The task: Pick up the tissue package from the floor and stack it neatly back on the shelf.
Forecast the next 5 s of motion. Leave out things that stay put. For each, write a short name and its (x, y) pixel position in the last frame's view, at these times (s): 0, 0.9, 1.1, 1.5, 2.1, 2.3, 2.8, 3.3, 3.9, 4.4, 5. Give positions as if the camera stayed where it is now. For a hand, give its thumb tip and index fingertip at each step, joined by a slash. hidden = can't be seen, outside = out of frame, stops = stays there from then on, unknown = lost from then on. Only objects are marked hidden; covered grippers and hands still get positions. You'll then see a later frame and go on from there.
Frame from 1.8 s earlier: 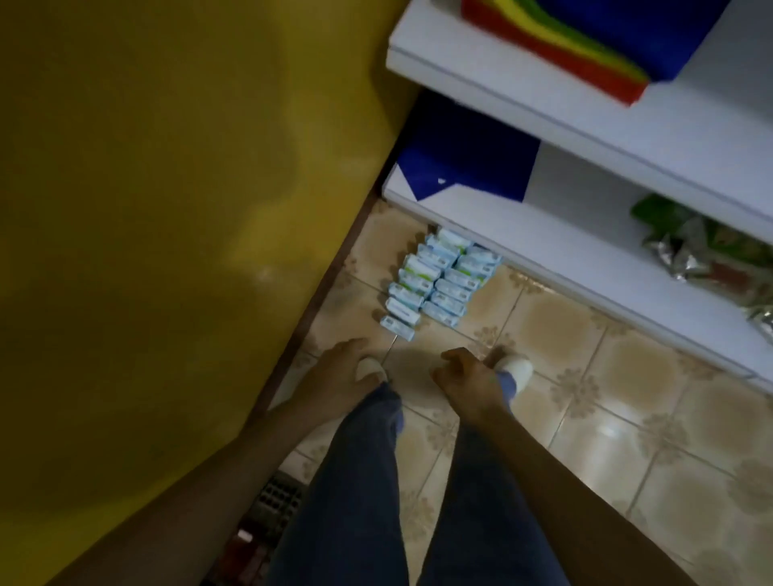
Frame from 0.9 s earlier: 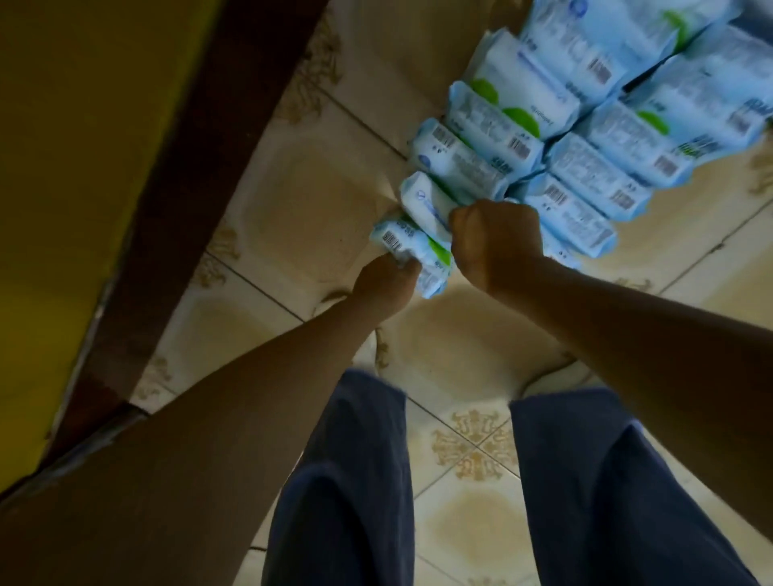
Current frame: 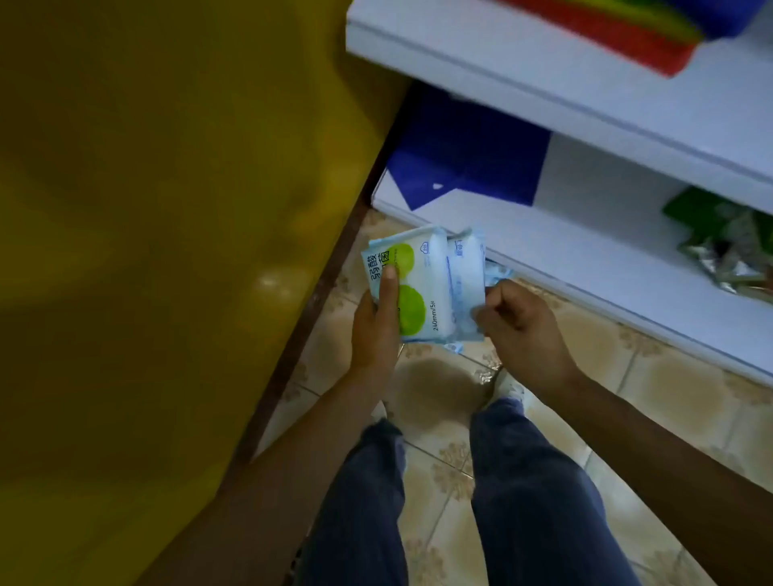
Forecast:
light blue tissue pack: (442, 343) (442, 343) (442, 343) hidden hidden hidden hidden outside hidden hidden (451, 351)

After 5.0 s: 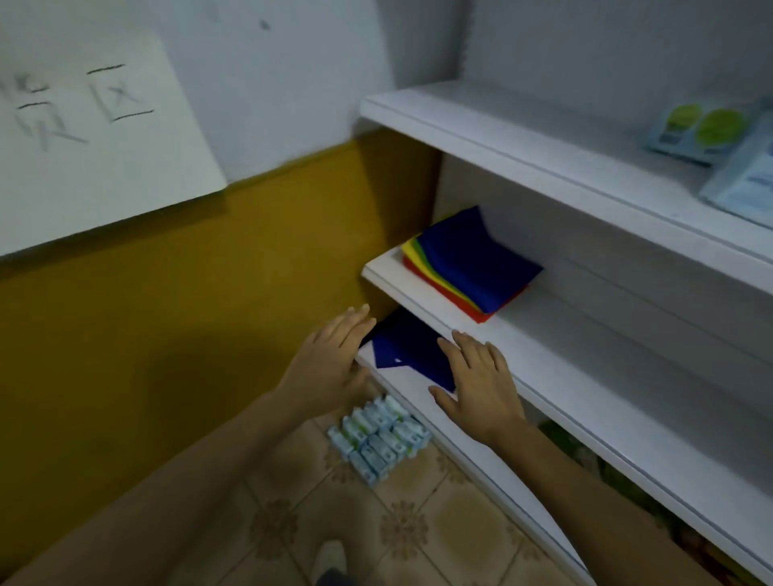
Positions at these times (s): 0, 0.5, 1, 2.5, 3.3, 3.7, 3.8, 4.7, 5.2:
light blue tissue pack: (362, 468) (362, 468) (362, 468) hidden (375, 394) (376, 408) (381, 396) outside (762, 73)
light blue tissue pack: (374, 459) (374, 459) (374, 459) (373, 433) hidden hidden hidden outside outside
left hand: (366, 369)/(369, 324) (298, 356)/(296, 318) (357, 439)/(355, 435) (367, 431)/(365, 438) (378, 401)/(373, 385) (379, 409)/(371, 402) (381, 401)/(371, 393) (476, 17)/outside (756, 97)/(723, 24)
right hand: (433, 386)/(446, 349) (353, 354)/(364, 327) (366, 437)/(371, 430) (379, 445)/(382, 449) (375, 404)/(381, 389) (381, 414)/(386, 405) (382, 405)/(389, 394) (489, 5)/outside outside

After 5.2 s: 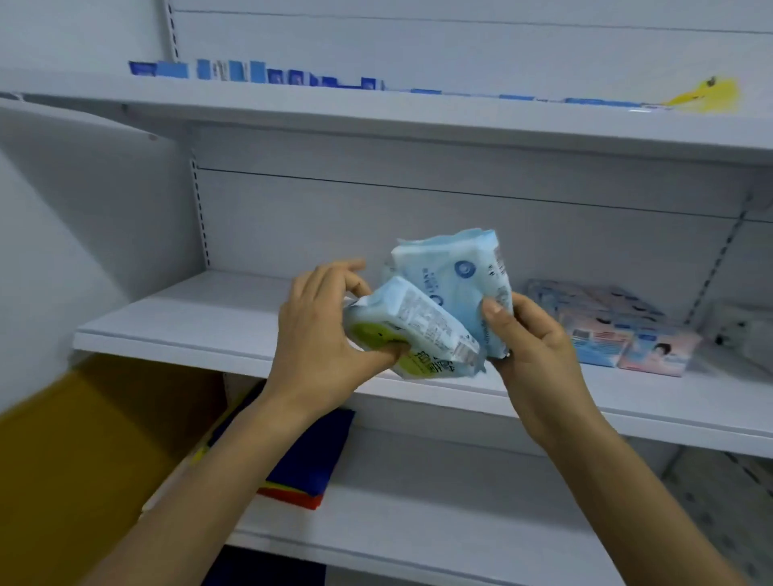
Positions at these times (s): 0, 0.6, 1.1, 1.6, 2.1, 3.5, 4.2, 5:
light blue tissue pack: (413, 332) (388, 294) (397, 306) (407, 270) (407, 270) hidden hidden hidden
light blue tissue pack: (457, 284) (462, 254) (404, 267) (406, 302) stops
left hand: (418, 352)/(374, 304) (383, 297)/(372, 287) (382, 281)/(379, 286) (405, 291)/(387, 267) (407, 291)/(394, 265) (287, 567)/(262, 502) outside outside
right hand: (488, 304)/(472, 292) (485, 252)/(478, 255) (419, 255)/(415, 261) (451, 273)/(451, 272) (444, 289)/(451, 291) (334, 544)/(334, 497) outside outside

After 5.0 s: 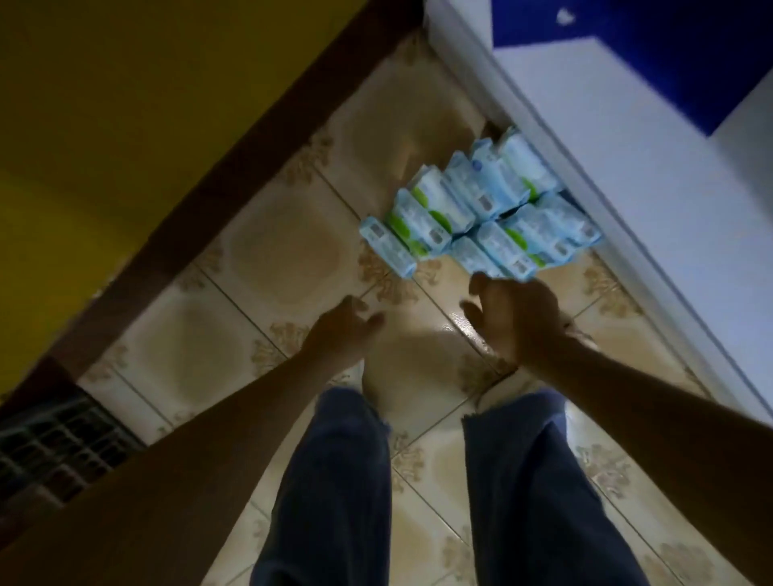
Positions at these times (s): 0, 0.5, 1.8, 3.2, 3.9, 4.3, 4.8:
left hand: (385, 310)/(366, 308) (394, 245)/(386, 252) unknown
right hand: (457, 292)/(472, 278) (420, 231)/(422, 225) unknown

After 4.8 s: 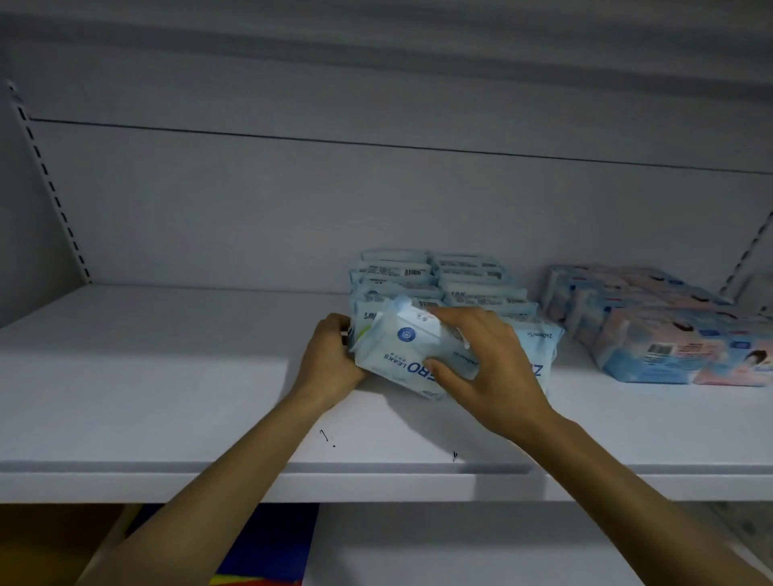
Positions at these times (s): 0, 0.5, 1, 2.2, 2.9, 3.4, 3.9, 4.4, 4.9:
light blue tissue pack: (366, 320) (397, 304) (397, 304) hidden hidden hidden hidden hidden hidden
light blue tissue pack: (413, 348) (396, 351) stops
left hand: (379, 357)/(359, 331) (390, 348)/(344, 296) (406, 372)/(368, 322) outside/(322, 571) outside unknown
right hand: (427, 360)/(430, 310) (437, 360)/(481, 301) (458, 356)/(469, 319) outside/(425, 502) outside outside outside outside outside

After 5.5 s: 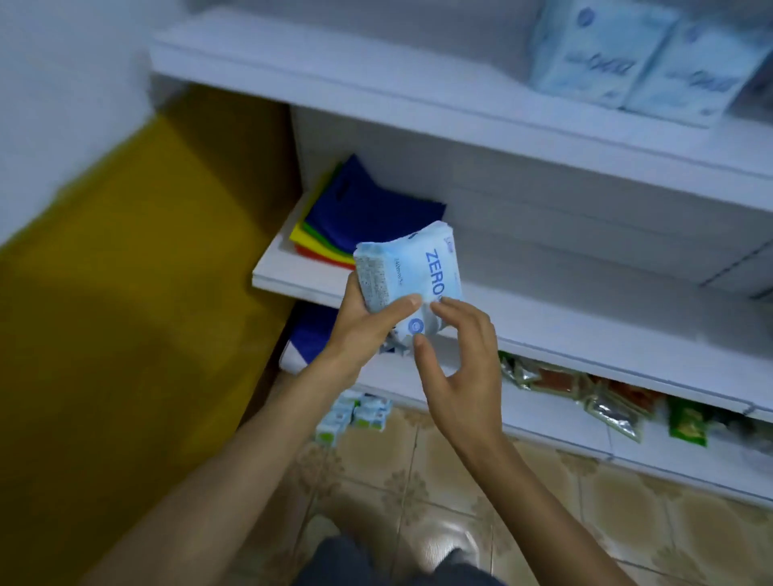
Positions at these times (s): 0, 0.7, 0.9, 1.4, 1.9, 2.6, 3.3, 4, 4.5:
light blue tissue pack: (411, 280) outside outside (680, 94) outside (506, 0) (511, 2) (511, 2) hidden
light blue tissue pack: (425, 331) outside outside (743, 0) outside outside outside hidden hidden
left hand: (425, 306)/(397, 268) outside outside/(752, 68) (672, 91)/outside outside (509, 3)/outside outside (349, 314)/(325, 271) unknown
right hand: (429, 335)/(444, 301) outside outside (669, 98)/outside (536, 47)/outside (549, 45)/outside (547, 53)/outside (389, 312)/(390, 276) (400, 412)/(401, 400)

